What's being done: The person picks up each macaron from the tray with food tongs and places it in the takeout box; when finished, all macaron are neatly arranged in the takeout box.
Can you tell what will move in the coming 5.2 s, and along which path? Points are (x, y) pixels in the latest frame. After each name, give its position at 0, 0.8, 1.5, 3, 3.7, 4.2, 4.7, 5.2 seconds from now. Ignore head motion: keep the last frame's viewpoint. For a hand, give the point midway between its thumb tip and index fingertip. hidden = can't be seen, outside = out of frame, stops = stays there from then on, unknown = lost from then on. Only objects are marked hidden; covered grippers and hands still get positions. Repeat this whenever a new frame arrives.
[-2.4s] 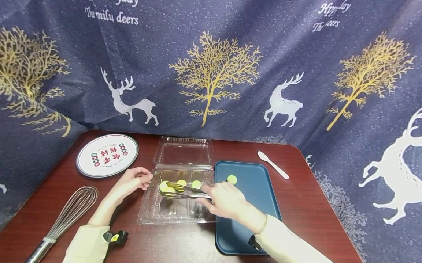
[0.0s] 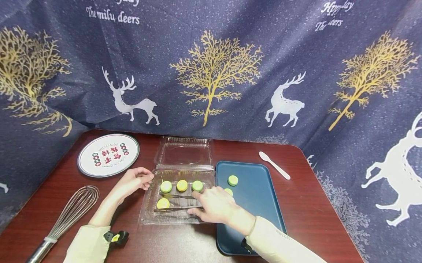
metal food tongs: (188, 204) (195, 199) (227, 182) (256, 192) (257, 192) (257, 192) (257, 190) (254, 184)
green macaron: (233, 180) (233, 180) (233, 180) (233, 180) (233, 180) (234, 181) (234, 179) (229, 172)
right hand: (192, 208) (198, 202) (230, 189) (258, 197) (258, 199) (258, 199) (258, 197) (256, 191)

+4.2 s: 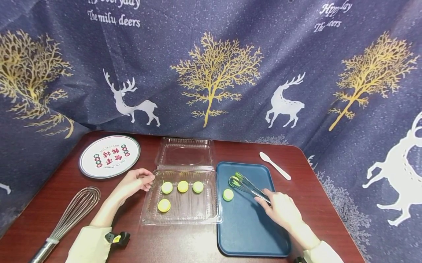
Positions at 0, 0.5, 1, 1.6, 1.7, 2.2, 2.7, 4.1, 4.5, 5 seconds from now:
metal food tongs: (257, 192) (257, 190) (254, 184) (235, 185) (231, 186) (218, 193) (210, 201) (205, 206) (205, 205) (215, 194)
green macaron: (234, 181) (234, 180) (229, 172) (208, 175) (205, 176) (192, 188) (185, 198) (182, 204) stops
right hand: (258, 199) (259, 198) (256, 191) (238, 191) (235, 192) (223, 200) (214, 206) (211, 211) (211, 210) (220, 200)

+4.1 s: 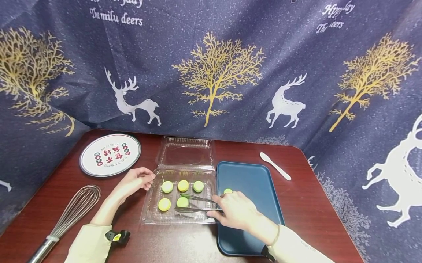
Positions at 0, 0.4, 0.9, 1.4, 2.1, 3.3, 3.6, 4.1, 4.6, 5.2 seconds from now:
metal food tongs: (206, 205) (206, 205) (216, 194) (244, 187) (254, 203) (255, 206) (257, 203) (257, 191) (240, 186) (226, 196)
green macaron: (228, 193) (228, 193) (228, 193) (228, 193) (228, 193) (229, 194) (231, 192) (230, 179) (213, 177) (201, 192)
right hand: (211, 210) (211, 209) (220, 199) (247, 196) (258, 211) (258, 214) (260, 213) (261, 201) (246, 194) (233, 204)

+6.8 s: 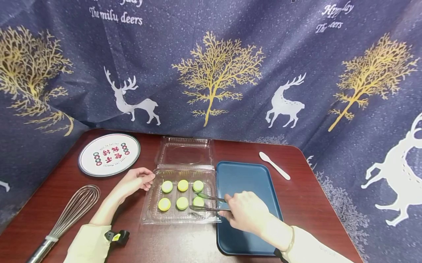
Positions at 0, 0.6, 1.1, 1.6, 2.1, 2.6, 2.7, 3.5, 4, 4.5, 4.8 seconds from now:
metal food tongs: (219, 205) (220, 205) (228, 191) (263, 178) (284, 181) (295, 194) (296, 195) (297, 201) (297, 202) (302, 206) (302, 206)
right hand: (225, 211) (225, 210) (231, 195) (260, 185) (283, 190) (293, 200) (294, 202) (295, 205) (295, 205) (295, 190) (284, 180)

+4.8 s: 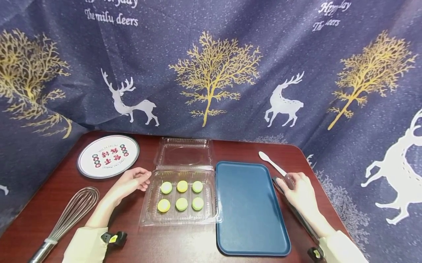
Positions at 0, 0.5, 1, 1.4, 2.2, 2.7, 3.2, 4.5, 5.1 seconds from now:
clear plastic hinged takeout box: (182, 183) (182, 183) (182, 183) (182, 183) (183, 184) (183, 183) (183, 181) (183, 183) (181, 195)
left hand: (149, 176) (146, 172) (145, 159) (148, 154) (154, 160) (154, 159) (153, 157) (145, 153) (144, 176)
right hand: (283, 179) (273, 160) (252, 149) (229, 148) (214, 158) (214, 156) (215, 154) (219, 160) (219, 175)

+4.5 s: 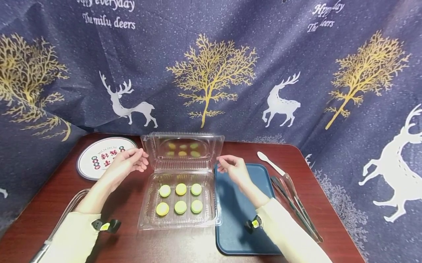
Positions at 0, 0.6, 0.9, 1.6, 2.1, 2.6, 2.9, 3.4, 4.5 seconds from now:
clear plastic hinged takeout box: (181, 183) (180, 195) (180, 198) (181, 199) (180, 200) (181, 199) (180, 199) (181, 198) hidden
left hand: (144, 155) (143, 177) (146, 186) (144, 198) (144, 203) (143, 205) (142, 208) (141, 220) unknown
right hand: (217, 160) (217, 176) (216, 184) (216, 193) (218, 200) (216, 208) (215, 211) (215, 218) unknown

